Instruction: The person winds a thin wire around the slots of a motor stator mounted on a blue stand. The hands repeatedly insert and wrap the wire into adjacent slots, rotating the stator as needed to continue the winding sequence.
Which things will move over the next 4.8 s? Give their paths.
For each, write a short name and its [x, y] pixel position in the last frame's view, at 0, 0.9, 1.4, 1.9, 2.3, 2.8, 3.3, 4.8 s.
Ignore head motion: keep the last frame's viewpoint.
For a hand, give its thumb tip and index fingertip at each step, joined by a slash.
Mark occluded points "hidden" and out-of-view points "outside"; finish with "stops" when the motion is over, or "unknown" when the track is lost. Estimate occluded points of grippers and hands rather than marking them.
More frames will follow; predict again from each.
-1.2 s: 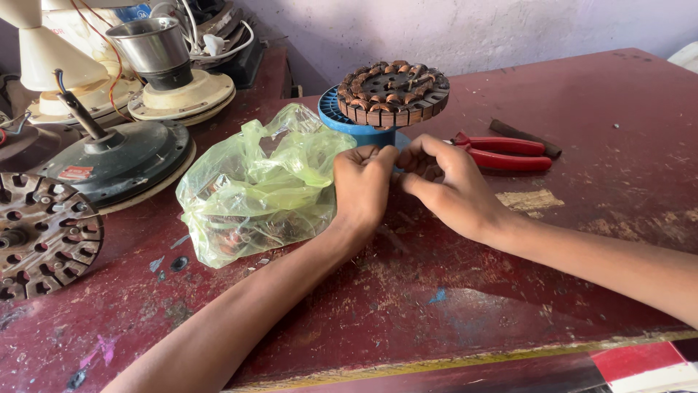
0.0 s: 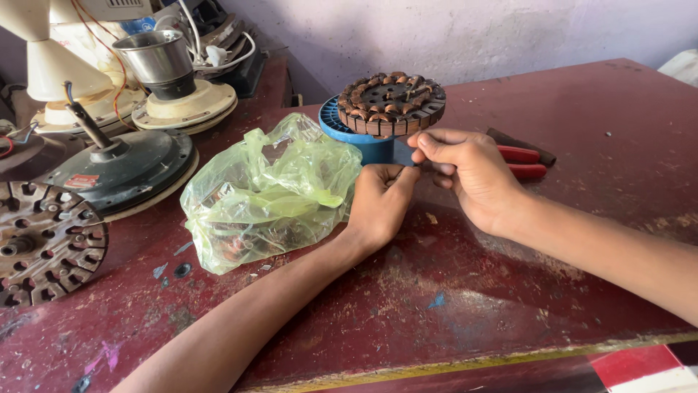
thin copper wire: [419, 163] [418, 158] [423, 162] [424, 158] [417, 174] [418, 183] hidden [445, 202]
left hand: [415, 168]/[404, 204] [420, 166]/[418, 195] [423, 169]/[413, 205] [421, 164]/[407, 203] [419, 179]/[414, 199] [423, 187]/[416, 204] [419, 190]/[418, 198] [447, 226]/[416, 220]
right hand: [424, 142]/[412, 145] [428, 133]/[415, 131] [430, 135]/[423, 140] [434, 124]/[421, 123] [400, 180]/[390, 127] [399, 190]/[385, 142] [396, 187]/[379, 159] [442, 144]/[426, 153]

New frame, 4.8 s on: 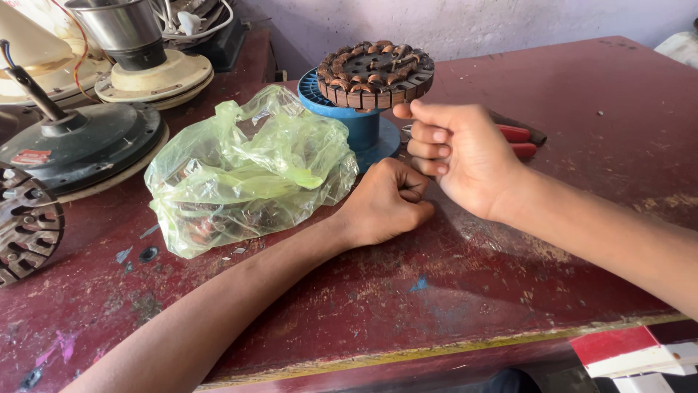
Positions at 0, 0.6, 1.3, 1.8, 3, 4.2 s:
thin copper wire: [420, 178] [415, 178] [404, 178] [384, 161] [361, 151] [370, 151]
left hand: [423, 208]/[387, 200] [420, 198]/[381, 195] [416, 191]/[396, 199] [403, 169]/[400, 161] [346, 129]/[364, 149] [364, 142]/[380, 166]
right hand: [417, 104]/[399, 117] [419, 97]/[404, 105] [384, 136]/[370, 81] [363, 168]/[353, 137] [377, 171]/[362, 149] [379, 155]/[379, 143]

